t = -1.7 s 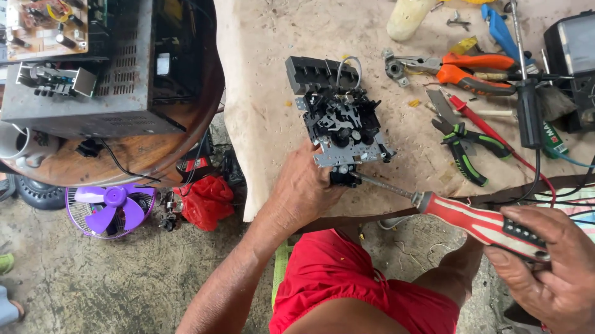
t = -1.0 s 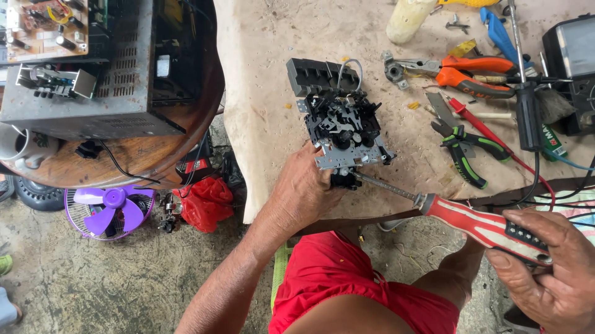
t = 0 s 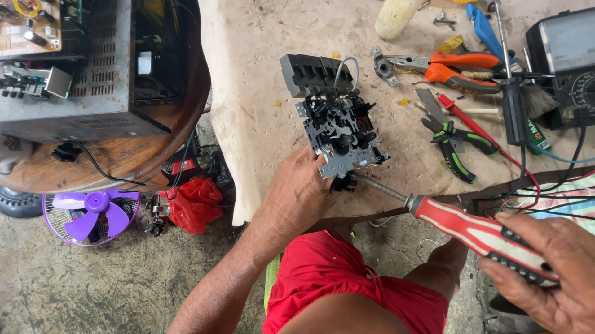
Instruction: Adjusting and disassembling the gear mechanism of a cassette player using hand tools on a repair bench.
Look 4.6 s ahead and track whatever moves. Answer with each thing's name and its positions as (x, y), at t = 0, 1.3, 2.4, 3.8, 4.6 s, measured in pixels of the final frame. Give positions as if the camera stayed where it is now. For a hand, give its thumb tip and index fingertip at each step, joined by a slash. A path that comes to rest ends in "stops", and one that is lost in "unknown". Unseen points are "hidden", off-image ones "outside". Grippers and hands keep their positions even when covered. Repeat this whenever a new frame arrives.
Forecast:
cassette player mechanism: (336, 119) (341, 115) (337, 116) (331, 122) (323, 126)
red and white flag-pattern screwdriver: (453, 221) (440, 208) (440, 206) (441, 197) (455, 216)
left hand: (326, 169)/(350, 158) (318, 174)/(345, 157) (320, 176)/(346, 155) (340, 185)/(342, 171) (331, 187)/(339, 156)
right hand: (489, 269)/(502, 212) (490, 261)/(449, 200) (495, 258)/(484, 212) (487, 248)/(496, 175) (502, 262)/(502, 214)

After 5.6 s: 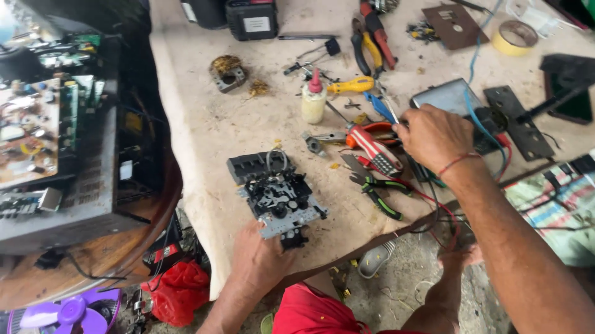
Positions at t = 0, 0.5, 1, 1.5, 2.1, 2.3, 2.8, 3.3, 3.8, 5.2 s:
cassette player mechanism: (276, 196) (276, 196) (279, 196) (279, 191) (280, 192) (281, 191) (289, 195) (284, 190) (285, 191) (280, 190)
yellow screwdriver: (344, 86) (344, 86) (345, 87) (396, 230) (355, 246) (353, 246) (367, 248) (341, 235) (343, 233) (353, 227)
left hand: (291, 245)/(288, 219) (302, 242)/(301, 213) (294, 242)/(297, 222) (296, 235)/(291, 230) (288, 239)/(292, 229) (289, 243)/(291, 232) (284, 249)/(282, 254) (282, 244)/(289, 235) (280, 242)/(291, 235) (288, 245)/(291, 226)
right hand: (398, 127)/(406, 124) (395, 118)/(405, 119) (355, 93)/(356, 86) (414, 259)/(399, 219) (375, 258)/(361, 232) (372, 257)/(358, 231) (381, 258)/(364, 237) (358, 254)/(329, 231) (345, 247)/(329, 230) (391, 232)/(393, 208)

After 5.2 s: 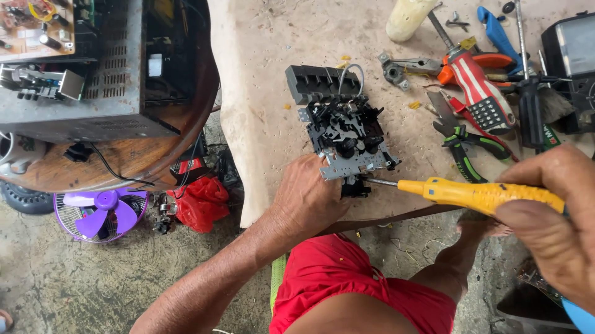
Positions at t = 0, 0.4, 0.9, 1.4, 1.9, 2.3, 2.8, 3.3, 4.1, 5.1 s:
cassette player mechanism: (340, 125) (338, 127) (340, 127) (340, 125) (341, 122) (343, 122) (342, 121) (342, 123) (353, 132) (341, 128)
yellow screwdriver: (442, 191) (438, 188) (441, 188) (446, 187) (438, 196) (432, 189) (428, 213) (433, 201) (409, 217) (421, 216)
left hand: (336, 191)/(345, 171) (341, 187)/(344, 170) (343, 187)/(343, 174) (349, 183)/(345, 176) (343, 181)/(347, 169) (343, 181)/(346, 177) (351, 190)/(358, 173) (354, 183)/(353, 175) (339, 185)/(331, 192) (337, 185)/(341, 177)
right hand: (498, 209)/(501, 178) (499, 215)/(486, 184) (493, 218)/(486, 182) (477, 216)/(509, 163) (484, 214)/(512, 184) (477, 200)/(510, 173) (463, 244)/(493, 220) (467, 225)/(478, 201) (427, 242)/(404, 198) (454, 236)/(472, 178)

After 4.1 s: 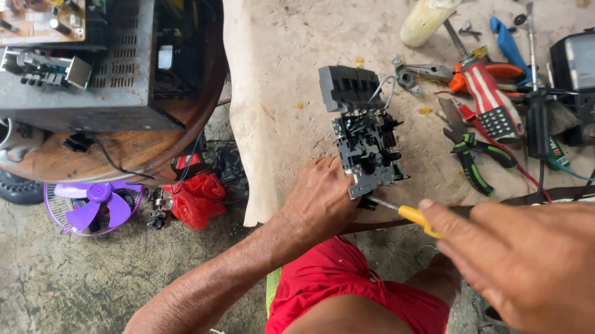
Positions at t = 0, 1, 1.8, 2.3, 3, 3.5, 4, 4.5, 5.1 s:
cassette player mechanism: (363, 133) (354, 129) (351, 130) (352, 128) (362, 120) (360, 117) (358, 118) stops
yellow screwdriver: (425, 220) (444, 218) (438, 201) (443, 203) (446, 186) (434, 199) (431, 194) (428, 203) (424, 203)
left hand: (347, 185)/(339, 192) (347, 185)/(351, 178) (356, 186)/(352, 183) (360, 186)/(355, 182) (364, 194)/(373, 171) (341, 180)/(356, 166) (341, 179)/(363, 167) (339, 178)/(359, 169) (336, 181)/(352, 168)
right hand: (442, 245)/(421, 201) (477, 239)/(499, 183) (474, 236)/(499, 181) (496, 238)/(479, 194) (487, 209)/(500, 169) (467, 221)/(477, 186) (471, 214)/(476, 183) (461, 232)/(476, 199) (460, 228)/(456, 213)

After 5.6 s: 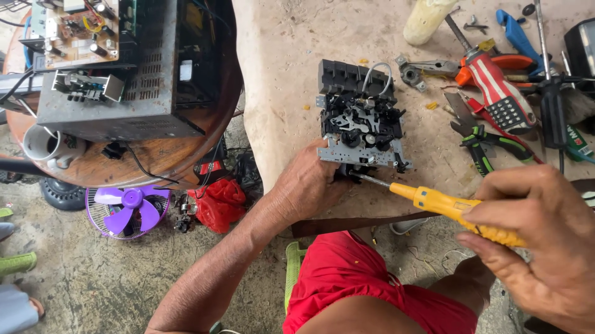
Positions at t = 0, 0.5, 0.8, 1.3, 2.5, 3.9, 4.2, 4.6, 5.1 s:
cassette player mechanism: (361, 117) (361, 119) (360, 116) (361, 117) (359, 120) (363, 122) (362, 119) (359, 128) (354, 127)
yellow screwdriver: (429, 199) (435, 195) (425, 197) (433, 192) (432, 196) (454, 197) (450, 171) (445, 144) (451, 143)
small silver cylindrical motor: hidden hidden hidden hidden hidden hidden hidden (313, 178) (299, 188)
left hand: (345, 180)/(356, 163) (344, 181)/(352, 164) (344, 181)/(352, 163) (343, 183)/(349, 162) (344, 185)/(348, 167) (359, 186)/(361, 161) (350, 182)/(355, 161) (334, 186)/(314, 160) (319, 199)/(297, 154)
right hand: (458, 230)/(466, 216) (461, 232)/(485, 184) (466, 235)/(469, 207) (464, 233)/(485, 181) (489, 225)/(478, 192) (505, 225)/(516, 198) unknown

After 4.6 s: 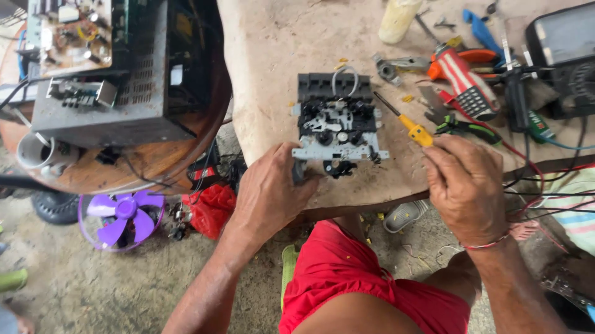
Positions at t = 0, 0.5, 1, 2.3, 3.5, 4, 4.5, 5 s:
small silver cylindrical motor: (298, 171) (285, 180) (308, 202) (410, 186) (367, 126) (489, 199) (487, 194) (478, 191)
left hand: (318, 178)/(299, 154) (305, 189)/(283, 148) (320, 220)/(314, 151) (417, 199)/(394, 142) (381, 152)/(359, 113) (493, 216)/(488, 179) (467, 192)/(478, 162) (464, 192)/(471, 165)
right hand: (426, 155)/(426, 146) (433, 167)/(435, 162) (385, 207)/(381, 196) (424, 193)/(429, 182) (454, 245)/(449, 226) (512, 233)/(527, 218) (486, 225)/(513, 188) (498, 241)/(508, 211)

